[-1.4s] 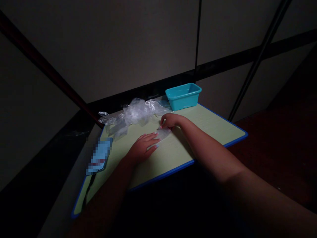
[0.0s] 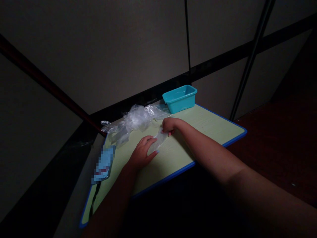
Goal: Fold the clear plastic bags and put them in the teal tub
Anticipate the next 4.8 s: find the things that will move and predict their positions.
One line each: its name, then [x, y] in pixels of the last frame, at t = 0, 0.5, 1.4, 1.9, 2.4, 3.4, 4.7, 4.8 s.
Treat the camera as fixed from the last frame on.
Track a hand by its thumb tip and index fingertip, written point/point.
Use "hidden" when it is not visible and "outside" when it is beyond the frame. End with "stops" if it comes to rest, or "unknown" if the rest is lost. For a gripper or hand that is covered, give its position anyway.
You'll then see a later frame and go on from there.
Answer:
left hand: [157, 151]/[157, 138] [113, 140]/[134, 126] [150, 150]/[151, 137] [159, 154]/[161, 143] stops

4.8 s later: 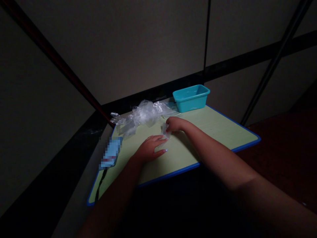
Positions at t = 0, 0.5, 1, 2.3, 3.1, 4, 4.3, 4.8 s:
left hand: [165, 151]/[168, 140] [165, 151]/[168, 140] [165, 151]/[168, 140] [158, 142]/[156, 133] [160, 148]/[157, 135] [157, 147]/[157, 136] [155, 143]/[156, 136] [157, 146]/[157, 135]
right hand: [166, 134]/[167, 131] [168, 139]/[167, 132] [170, 137]/[166, 130] [164, 132]/[165, 128] [170, 128]/[173, 127] [170, 133]/[168, 126] stops

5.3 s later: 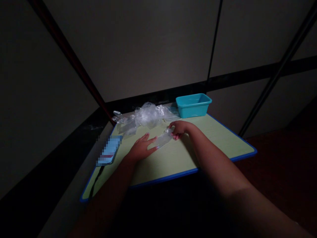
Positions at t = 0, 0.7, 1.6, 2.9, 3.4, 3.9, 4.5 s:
right hand: [169, 137]/[168, 130] [167, 140]/[165, 125] [166, 145]/[163, 125] [168, 140]/[168, 124] [170, 139]/[169, 126] [165, 131]/[168, 121] [167, 126]/[173, 115]

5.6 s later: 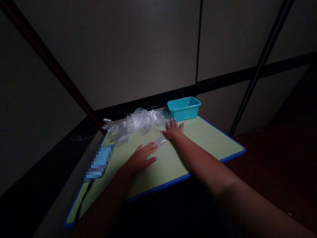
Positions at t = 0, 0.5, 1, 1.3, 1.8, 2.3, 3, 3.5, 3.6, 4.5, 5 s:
right hand: [161, 130]/[167, 121] [165, 131]/[168, 128] [162, 136]/[165, 133] stops

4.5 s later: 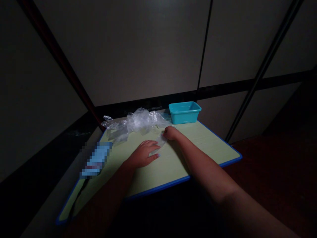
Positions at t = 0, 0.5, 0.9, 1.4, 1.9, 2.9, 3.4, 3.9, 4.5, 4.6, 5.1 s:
right hand: [162, 135]/[165, 135] [163, 136]/[165, 135] [163, 136]/[165, 135] [162, 134]/[165, 133] [161, 133]/[163, 133] [155, 135]/[158, 135] [152, 139]/[155, 139] [157, 144]/[157, 142] [156, 140]/[152, 135] stops

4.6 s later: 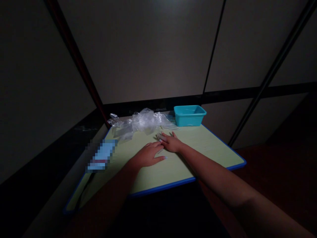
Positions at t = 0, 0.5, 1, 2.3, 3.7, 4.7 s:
folded clear plastic bag: [161, 143] [159, 144] [158, 146] [154, 148] [154, 148] [155, 152]
left hand: [165, 159]/[166, 148] [159, 152]/[161, 150] [156, 158]/[156, 143] [159, 165]/[157, 148] [152, 157]/[154, 151] [153, 152]/[155, 150]
right hand: [161, 141]/[156, 136] [162, 142]/[156, 136] [161, 142]/[156, 135] [157, 149]/[150, 140] [158, 150]/[149, 141] [155, 159]/[149, 145]

